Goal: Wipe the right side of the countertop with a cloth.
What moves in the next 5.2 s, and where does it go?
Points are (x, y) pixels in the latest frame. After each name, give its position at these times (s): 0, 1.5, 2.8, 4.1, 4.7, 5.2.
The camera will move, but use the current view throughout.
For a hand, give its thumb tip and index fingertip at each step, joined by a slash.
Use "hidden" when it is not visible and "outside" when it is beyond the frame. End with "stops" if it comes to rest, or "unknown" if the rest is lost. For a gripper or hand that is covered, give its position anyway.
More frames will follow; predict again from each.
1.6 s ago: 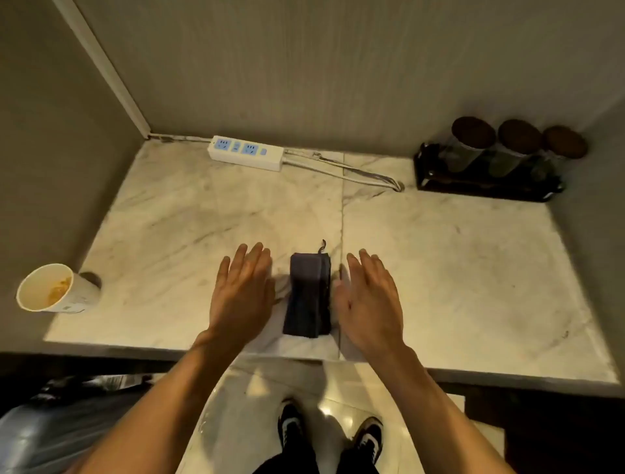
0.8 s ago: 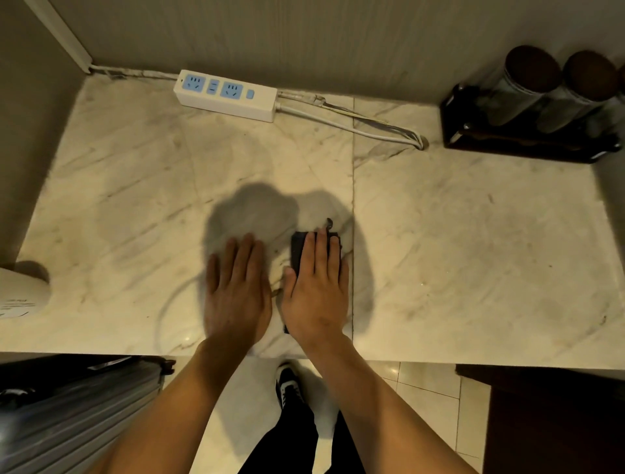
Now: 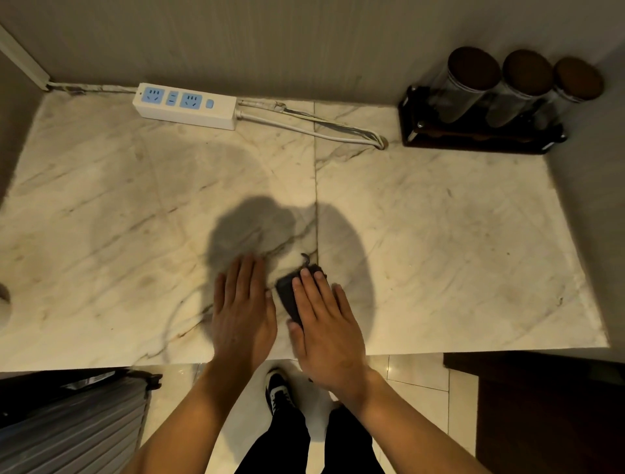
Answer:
dark folded cloth: (305, 305) (340, 213) (367, 221) (379, 311) (385, 269) (390, 210)
left hand: (265, 290)/(254, 262) (312, 268)/(294, 242) (312, 271)/(294, 242) (319, 266)/(296, 243) (315, 266)/(293, 242) (316, 266)/(291, 242)
right hand: (294, 319)/(300, 279) (333, 214)/(323, 182) (360, 217)/(388, 197) (376, 322)/(366, 281) (385, 278)/(365, 243) (384, 216)/(372, 182)

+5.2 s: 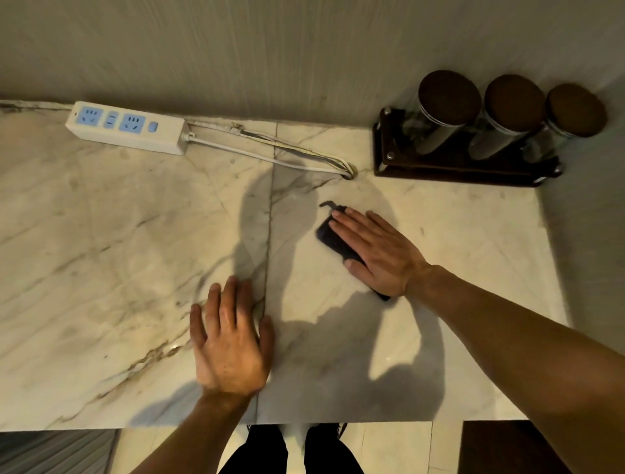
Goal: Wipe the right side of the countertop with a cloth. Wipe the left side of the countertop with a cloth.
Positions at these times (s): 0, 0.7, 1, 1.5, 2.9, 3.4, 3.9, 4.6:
dark folded cloth: (353, 251) (370, 220) (377, 232) (379, 284) (386, 374) (399, 334) (405, 274) (411, 221)
left hand: (261, 317)/(238, 286) (263, 317)/(238, 285) (263, 318)/(239, 286) (263, 317)/(241, 284) (339, 307)/(320, 275) stops
right hand: (345, 259)/(334, 219) (363, 211)/(381, 182) (372, 223)/(401, 201) (370, 280)/(403, 258) (377, 387)/(373, 336) (389, 346)/(380, 297) (393, 281)/(387, 236) (401, 213)/(416, 181)

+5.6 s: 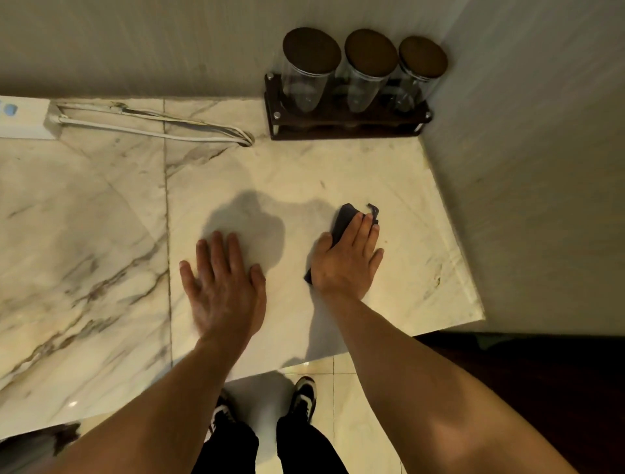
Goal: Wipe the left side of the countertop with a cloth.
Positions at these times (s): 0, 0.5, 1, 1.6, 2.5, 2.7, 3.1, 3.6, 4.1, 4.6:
dark folded cloth: (339, 241) (345, 287) (363, 311) (375, 283) (368, 192) (368, 184) (374, 170) (390, 167) (402, 196) (420, 245)
left hand: (254, 268)/(227, 239) (251, 267)/(229, 241) (288, 262)/(270, 237) (314, 254)/(290, 228) stops
right hand: (333, 235)/(364, 215) (335, 281)/(367, 256) (352, 311)/(357, 270) (368, 293)/(354, 253) (359, 192)/(355, 158) (358, 181)/(360, 148) (367, 162)/(381, 136) (390, 162)/(416, 149) (400, 188)/(431, 178) (419, 235)/(451, 224)

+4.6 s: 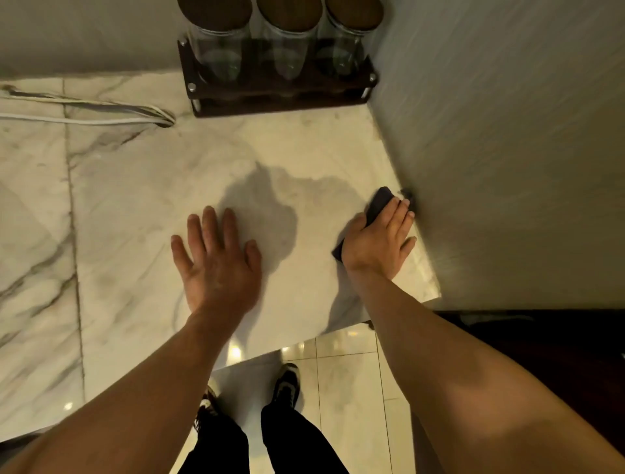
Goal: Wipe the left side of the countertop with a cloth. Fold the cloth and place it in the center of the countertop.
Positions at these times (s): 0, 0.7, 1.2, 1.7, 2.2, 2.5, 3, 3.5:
dark folded cloth: (370, 224) (396, 287) (369, 355) (323, 428) (182, 393) (100, 405) (9, 354) (25, 345)
left hand: (248, 242)/(223, 213) (244, 247)/(225, 222) (269, 311)/(254, 269) (295, 347)/(294, 352) (132, 350)/(133, 364) (5, 413)/(32, 405) outside outside
right hand: (366, 214)/(402, 198) (401, 283)/(436, 276) (382, 348)/(365, 333) (345, 378)/(276, 375) (250, 374)/(214, 367) (143, 370)/(156, 363) (40, 302)/(27, 287) (35, 286)/(26, 272)

